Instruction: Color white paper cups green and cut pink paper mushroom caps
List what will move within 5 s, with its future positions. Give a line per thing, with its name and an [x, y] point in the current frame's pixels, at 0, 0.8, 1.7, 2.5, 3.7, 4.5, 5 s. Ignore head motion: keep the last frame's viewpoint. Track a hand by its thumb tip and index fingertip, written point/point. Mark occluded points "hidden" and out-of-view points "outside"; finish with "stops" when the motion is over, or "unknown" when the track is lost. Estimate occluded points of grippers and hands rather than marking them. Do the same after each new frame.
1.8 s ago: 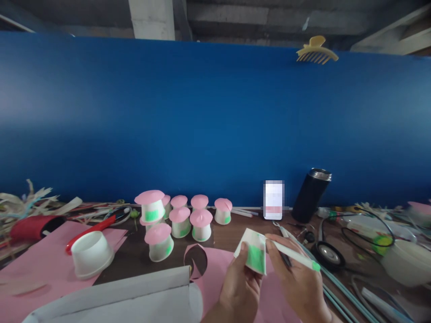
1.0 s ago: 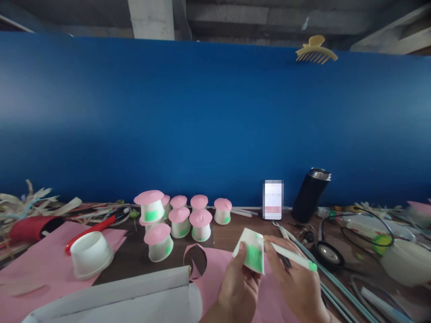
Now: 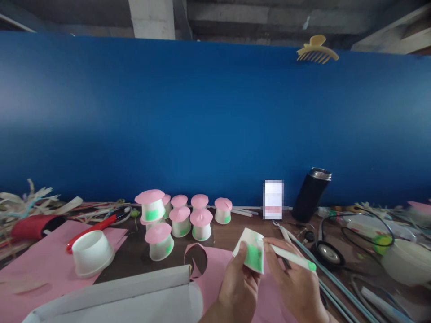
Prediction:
white marker with green end: [290, 256] [297, 259] [293, 258] [294, 260] [290, 258] [300, 261] [298, 259]
right hand: [267, 247]/[264, 242] [274, 248]/[271, 239] [269, 249]/[266, 242] [270, 250]/[267, 242] [268, 249]/[264, 242] [276, 250]/[273, 241] [278, 250]/[274, 239]

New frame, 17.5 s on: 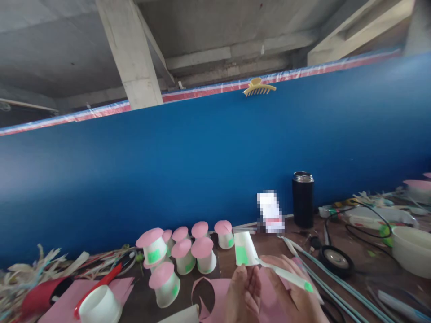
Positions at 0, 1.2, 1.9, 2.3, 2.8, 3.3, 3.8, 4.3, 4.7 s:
white marker with green end: [286, 275] [280, 272] [282, 271] [282, 270] [284, 269] stops
right hand: [269, 274]/[260, 257] [264, 275]/[259, 266] [266, 274]/[260, 265] [264, 273]/[260, 267] [266, 273]/[261, 264] stops

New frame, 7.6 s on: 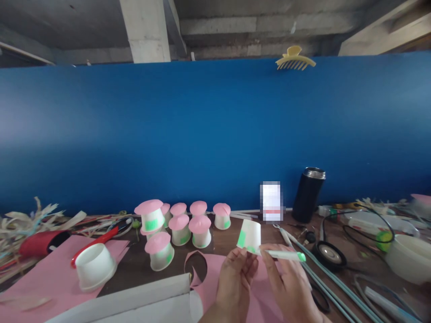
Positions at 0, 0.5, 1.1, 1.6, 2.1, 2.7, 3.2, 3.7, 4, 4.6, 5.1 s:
white paper cup with green patch: [250, 236] [249, 236] [250, 237] [249, 236] [248, 235] [249, 235] [250, 236] [249, 235] [249, 235] [253, 235] [265, 242]
white marker with green end: [281, 255] [283, 255] [284, 253] [282, 254] [288, 258] [284, 258] [284, 256] [282, 257] [283, 260] [289, 252] [290, 251]
left hand: [244, 250]/[243, 253] [244, 249]/[243, 252] [243, 248]/[242, 251] [242, 249]/[241, 251] [241, 250]/[241, 250] [242, 251]/[241, 250] [242, 251]/[241, 251] [242, 251]/[241, 251] [242, 251]/[241, 251] [243, 249]/[242, 248] [259, 255]/[259, 255]
right hand: [263, 256]/[261, 251] [264, 255]/[261, 250] [265, 256]/[262, 250] [264, 256]/[261, 251] [267, 257]/[262, 246] [264, 257]/[260, 250] [264, 258]/[260, 250] [263, 258]/[259, 249] [263, 258]/[258, 249] [276, 240]/[278, 233] [272, 238]/[270, 233]

